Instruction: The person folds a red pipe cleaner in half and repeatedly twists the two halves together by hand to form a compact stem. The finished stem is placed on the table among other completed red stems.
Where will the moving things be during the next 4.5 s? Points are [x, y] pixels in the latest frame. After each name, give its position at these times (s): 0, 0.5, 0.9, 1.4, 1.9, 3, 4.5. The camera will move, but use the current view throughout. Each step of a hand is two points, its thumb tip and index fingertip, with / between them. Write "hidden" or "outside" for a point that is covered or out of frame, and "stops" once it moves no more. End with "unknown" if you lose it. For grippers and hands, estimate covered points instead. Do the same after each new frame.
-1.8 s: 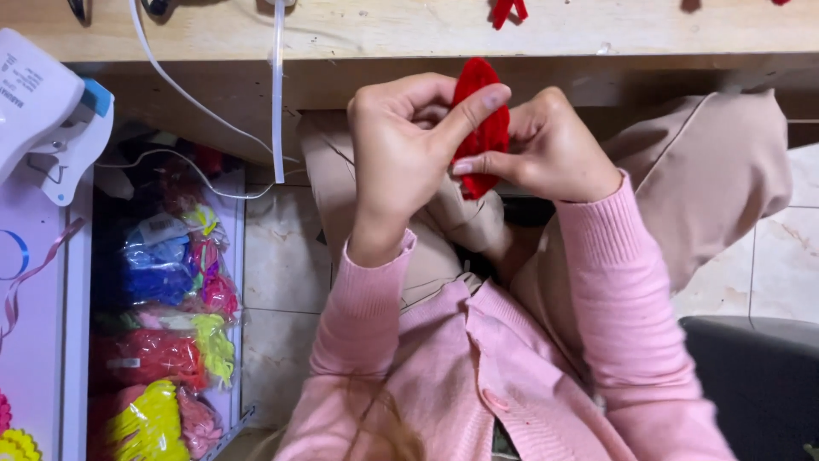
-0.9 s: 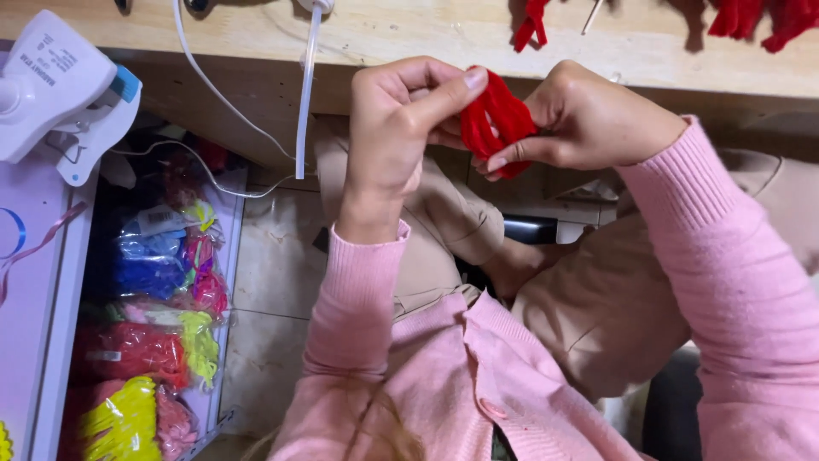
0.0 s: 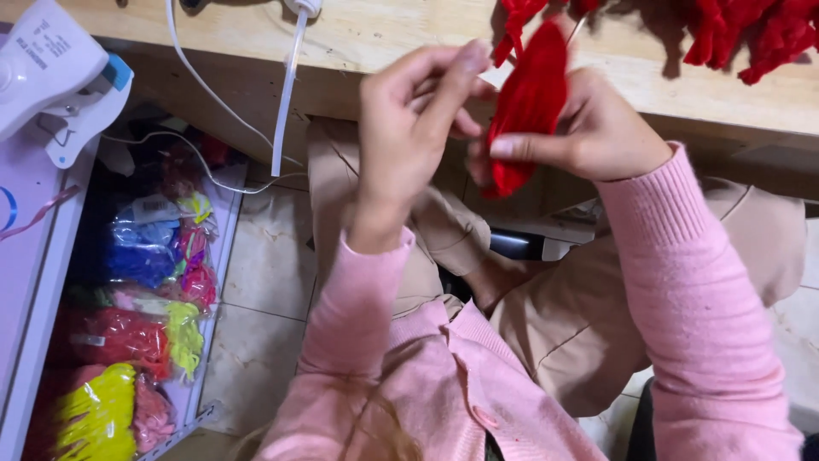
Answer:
red pipe cleaner petal bundle: [529, 108] [590, 68] [574, 72] [578, 83] [546, 57] [565, 63] [567, 68]
left hand: [473, 60]/[486, 73] [521, 147]/[520, 177] [534, 154]/[531, 158] [524, 156]/[519, 174] [498, 131]/[506, 119] [490, 125]/[492, 127] [496, 124]/[496, 112]
right hand: [492, 154]/[494, 161] [513, 118]/[489, 106] [511, 113]/[487, 99] [496, 121]/[466, 118] [507, 97]/[480, 107] [509, 106]/[484, 110] [513, 107]/[478, 88]

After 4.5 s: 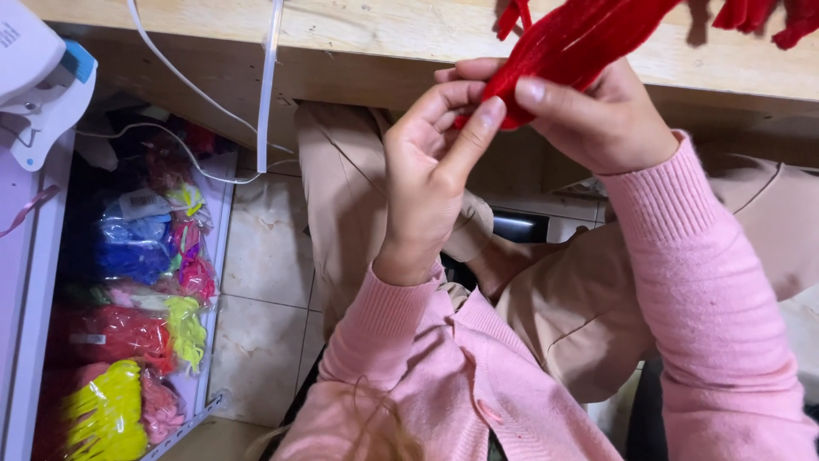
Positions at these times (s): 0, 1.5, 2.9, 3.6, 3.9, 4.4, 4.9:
red pipe cleaner petal bundle: [582, 42] [590, 60] [496, 44] [498, 41] [544, 38] [566, 44] [584, 60]
left hand: [501, 109]/[500, 95] [513, 147]/[522, 154] [473, 93]/[492, 121] [481, 101]/[496, 117] [502, 116]/[510, 145] [519, 140]/[516, 162] [534, 162]/[516, 193]
right hand: [520, 89]/[480, 67] [503, 115]/[455, 108] [497, 82]/[510, 92] [506, 78]/[505, 71] [504, 85]/[492, 79] [502, 99]/[501, 100] [538, 64]/[535, 48]

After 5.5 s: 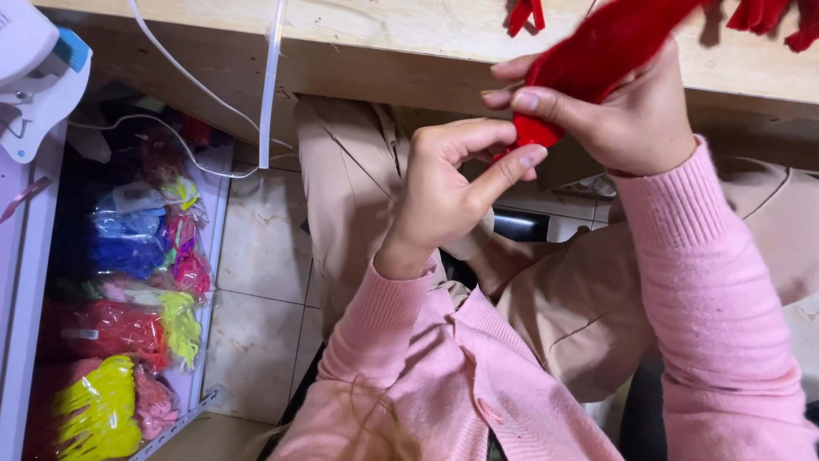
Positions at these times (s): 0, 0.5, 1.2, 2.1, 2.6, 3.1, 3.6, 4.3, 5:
red pipe cleaner petal bundle: [604, 54] [610, 64] [608, 98] [555, 99] [554, 92] [540, 100] [529, 102] [536, 108] [546, 97]
left hand: [541, 152]/[538, 154] [538, 154]/[536, 152] [490, 106]/[505, 97] [534, 36]/[544, 63] [527, 32]/[535, 45] [493, 62]/[500, 86] [504, 42]/[517, 71] [532, 57]/[524, 57] [512, 34]/[519, 19]
right hand: [512, 97]/[516, 79] [509, 113]/[496, 106] [670, 21]/[555, 78] [524, 147]/[538, 182] [518, 149]/[508, 136] [524, 142]/[524, 143] [514, 147]/[504, 136] [523, 140]/[528, 137] [550, 69]/[543, 77]

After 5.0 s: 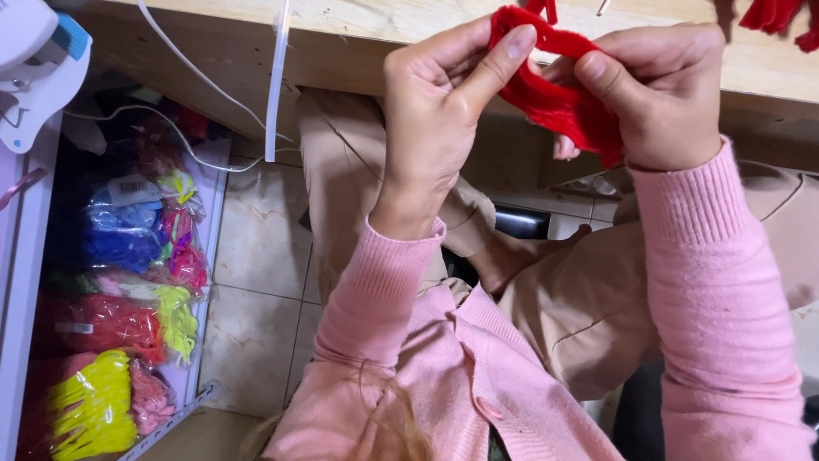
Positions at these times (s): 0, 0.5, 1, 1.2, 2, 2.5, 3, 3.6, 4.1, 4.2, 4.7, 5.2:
red pipe cleaner petal bundle: [558, 96] [546, 93] [553, 105] [555, 105] [620, 50] [626, 47] [635, 47] [621, 49] [659, 42] [653, 49] [651, 50] [632, 31]
left hand: [527, 32]/[534, 16] [529, 34]/[541, 36] [534, 46]/[536, 46] [532, 55]/[542, 68] [571, 142]/[573, 134] [566, 133]/[561, 144] [552, 95]/[551, 88] [576, 127]/[571, 122] [579, 130]/[572, 135] [578, 134]/[571, 143] [554, 119]/[553, 101] [578, 133]/[587, 135]
right hand: [562, 68]/[553, 75] [529, 124]/[525, 102] [525, 139]/[521, 130] [526, 149]/[526, 139] [593, 45]/[569, 13] [566, 58]/[549, 46] [662, 29]/[609, 42] [651, 10]/outside [574, 60]/[568, 39] [592, 29]/[595, 16] outside/[622, 3] [602, 48]/[559, 50]

